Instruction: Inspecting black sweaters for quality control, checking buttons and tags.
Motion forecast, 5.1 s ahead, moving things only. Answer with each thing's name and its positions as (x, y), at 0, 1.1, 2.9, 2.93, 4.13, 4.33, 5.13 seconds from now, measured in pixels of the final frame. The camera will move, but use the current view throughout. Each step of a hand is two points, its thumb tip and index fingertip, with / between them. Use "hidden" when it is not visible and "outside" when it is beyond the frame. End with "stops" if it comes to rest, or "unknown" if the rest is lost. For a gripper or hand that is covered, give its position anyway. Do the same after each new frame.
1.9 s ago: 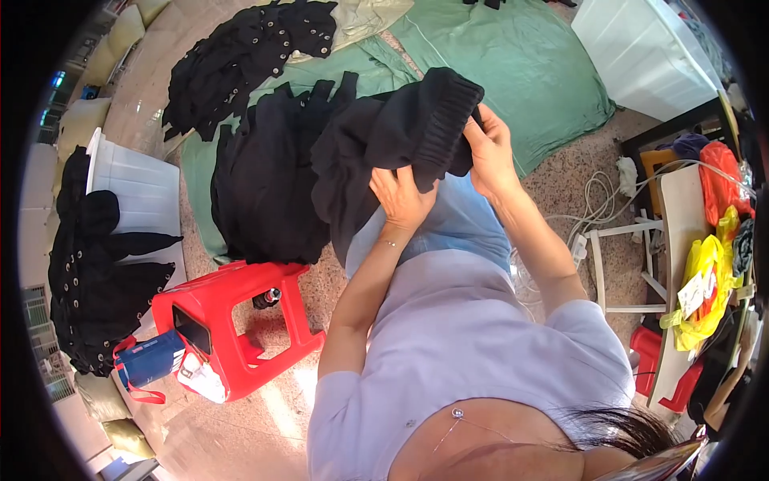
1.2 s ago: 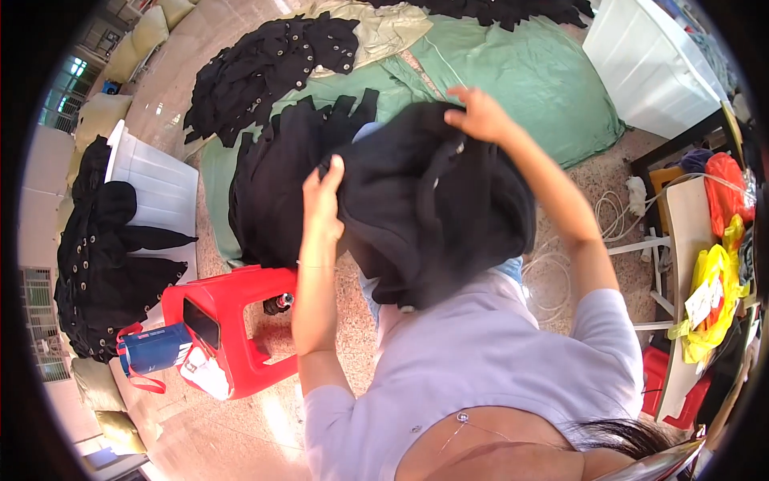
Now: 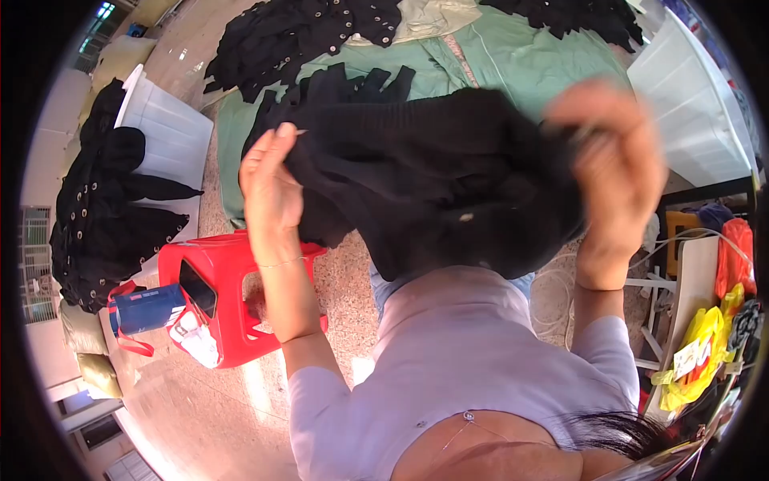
black buttoned sweater: (439, 180) (463, 205) (465, 220) (465, 220) (444, 216) (441, 218) (502, 200)
left hand: (289, 129)/(295, 127) (403, 200)/(405, 192) (424, 180)/(423, 167) (429, 186)/(425, 168) (347, 192)/(340, 196) (340, 194)/(342, 189) (423, 181)/(420, 175)
right hand: (586, 153)/(567, 125) (427, 210)/(435, 201) (453, 200)/(447, 191) (453, 199)/(447, 191) (484, 239)/(481, 208) (503, 203)/(499, 188) (459, 213)/(461, 205)

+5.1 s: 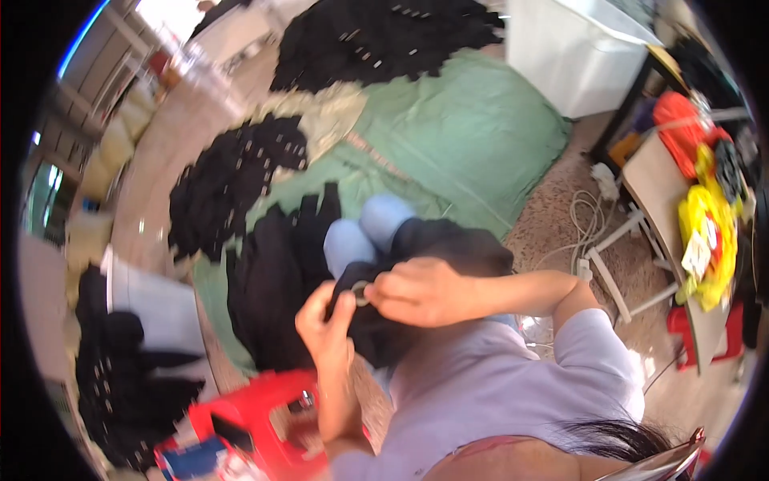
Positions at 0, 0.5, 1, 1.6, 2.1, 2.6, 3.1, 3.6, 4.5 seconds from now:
black buttoned sweater: (421, 271) (427, 287) (420, 291) (391, 298) (399, 291) (405, 273) (423, 264) (432, 265) (399, 294)
left hand: (353, 291)/(350, 286) (367, 302)/(361, 293) (374, 294)/(372, 273) (292, 330)/(291, 311) (334, 325)/(334, 321) (379, 299)/(374, 291) (365, 301)/(359, 292) (362, 294)/(358, 288) (318, 308)/(316, 309)
right hand: (391, 301)/(388, 294) (388, 305)/(373, 289) (387, 279)/(379, 270) (420, 265)/(414, 246) (429, 241)/(426, 227) (401, 306)/(391, 300) (388, 308)/(383, 304) (385, 309)/(395, 289) (406, 257)/(403, 239)

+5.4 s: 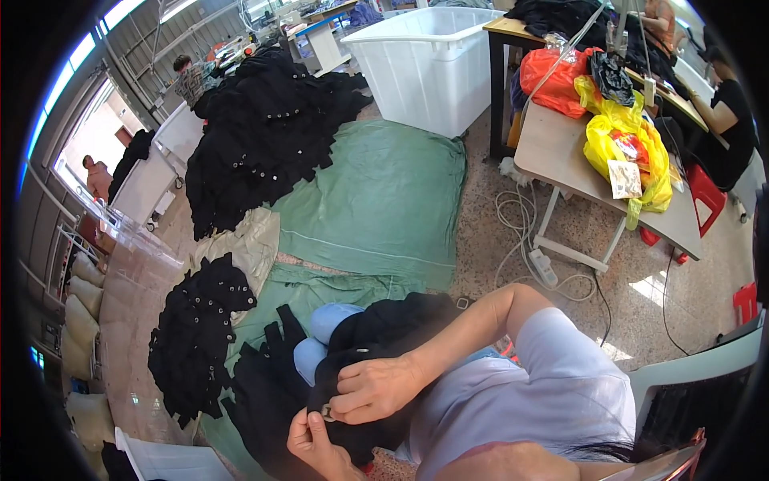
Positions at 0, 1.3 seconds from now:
left hand: (313, 416)/(314, 411) (340, 425)/(340, 430)
right hand: (354, 416)/(347, 408) (383, 334)/(369, 328)

